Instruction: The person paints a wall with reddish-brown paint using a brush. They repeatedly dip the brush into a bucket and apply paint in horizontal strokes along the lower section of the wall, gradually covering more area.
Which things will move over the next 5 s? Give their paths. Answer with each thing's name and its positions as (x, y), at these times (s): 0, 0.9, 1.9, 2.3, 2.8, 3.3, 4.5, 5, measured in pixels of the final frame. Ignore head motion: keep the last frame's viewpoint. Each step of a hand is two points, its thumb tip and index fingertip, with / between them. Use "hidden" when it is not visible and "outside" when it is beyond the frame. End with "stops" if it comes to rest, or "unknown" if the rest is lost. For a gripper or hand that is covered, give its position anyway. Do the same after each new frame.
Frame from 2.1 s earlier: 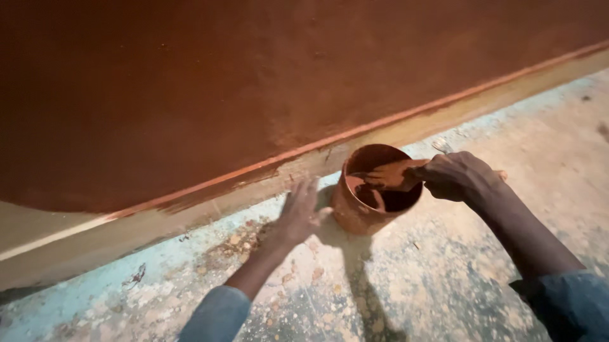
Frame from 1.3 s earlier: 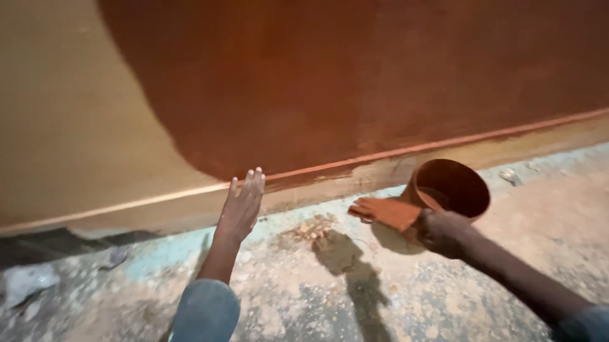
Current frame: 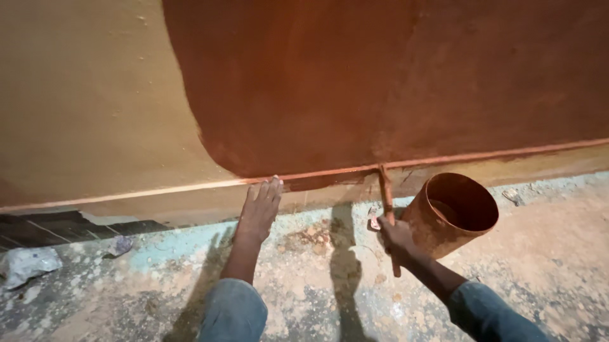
paint brush: (389, 214) (411, 212) (319, 217) (282, 226) (358, 220) (317, 218) (381, 223) (297, 243)
left hand: (267, 217)/(280, 182) (283, 199)/(297, 172) (232, 226)/(233, 185) (226, 221)/(224, 177) (229, 230)/(232, 183) (213, 229)/(213, 189) (255, 237)/(252, 193) (266, 229)/(272, 185)
right hand: (380, 219)/(383, 231) (399, 220)/(401, 229) (308, 228)/(314, 236) (277, 237)/(287, 246) (347, 223)/(350, 231) (308, 228)/(313, 235) (369, 223)/(369, 232) (295, 253)/(299, 257)

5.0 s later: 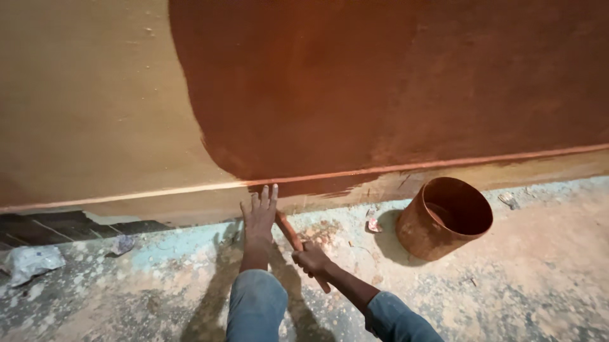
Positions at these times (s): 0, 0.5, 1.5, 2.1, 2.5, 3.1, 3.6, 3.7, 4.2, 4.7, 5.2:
paint brush: (297, 244) (373, 225) (287, 235) (374, 231) (288, 233) (359, 220) (302, 235) (288, 236) (355, 216) (488, 181) (478, 206)
left hand: (266, 229)/(273, 187) (254, 226)/(265, 187) (236, 222)/(245, 191) (238, 225)/(250, 190) (238, 219)/(246, 191) (259, 240)/(268, 201) (251, 229)/(256, 197) (248, 220)/(252, 193) (253, 223)/(265, 195) (360, 210)/(369, 193) (424, 199)/(404, 194)
right hand: (295, 254)/(298, 257) (365, 232)/(365, 240) (288, 248)/(293, 251) (362, 230)/(358, 236) (284, 243)/(287, 247) (346, 221)/(353, 230) (296, 242)/(298, 248) (290, 251)/(295, 255) (354, 231)/(365, 241) (488, 192)/(499, 186) (479, 223)/(487, 219)

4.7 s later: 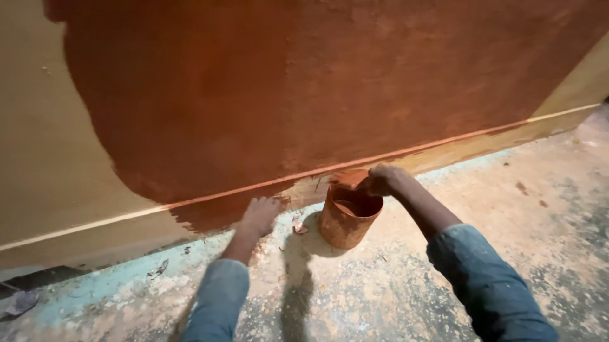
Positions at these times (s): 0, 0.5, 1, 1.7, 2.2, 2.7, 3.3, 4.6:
paint brush: (359, 180) (365, 201) (361, 203) (370, 219) (371, 213) (365, 219) (391, 213) (412, 211)
reddish-brown paint bucket: (349, 213) (343, 212) (345, 213) (358, 226) (360, 212) (358, 228) (358, 229) (361, 224)
left hand: (269, 224)/(275, 207) (327, 204)/(312, 203) (331, 207)/(321, 208) (348, 223)/(329, 210) (355, 221)/(347, 200) (356, 239)/(337, 208) (353, 239)/(335, 209) (357, 232)/(343, 205)
right hand: (359, 188)/(368, 183) (367, 215)/(374, 211) (369, 218)/(374, 217) (374, 226)/(383, 218) (369, 214)/(374, 208) (372, 221)/(370, 216) (402, 215)/(397, 210) (427, 215)/(436, 212)

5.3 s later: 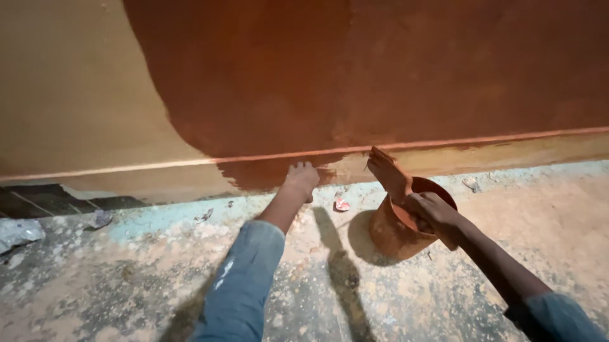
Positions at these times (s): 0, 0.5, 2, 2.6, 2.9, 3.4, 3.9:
paint brush: (402, 190) (355, 177) (311, 210) (361, 196) (334, 195) (330, 201) (344, 189)
left hand: (305, 197)/(308, 177) (305, 181)/(305, 170) (299, 192)/(308, 162) (292, 198)/(308, 170) (289, 196)/(306, 170) (292, 182)/(307, 158) (280, 186)/(304, 159)
right hand: (409, 196)/(408, 211) (347, 179)/(346, 196) (310, 218)/(319, 217) (350, 198)/(353, 209) (325, 201)/(330, 214) (330, 207)/(327, 216) (338, 197)/(340, 207)

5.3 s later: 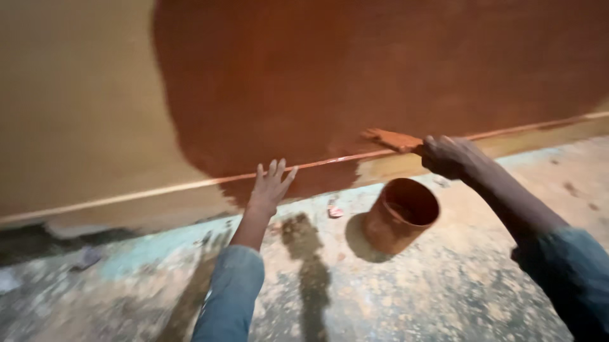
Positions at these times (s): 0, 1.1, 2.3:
paint brush: (407, 144) (406, 203) (447, 168)
left hand: (271, 196)/(294, 167) (383, 225)/(374, 195) (373, 157)/(367, 112)
right hand: (425, 156)/(419, 151) (413, 208)/(414, 205) (465, 177)/(465, 177)

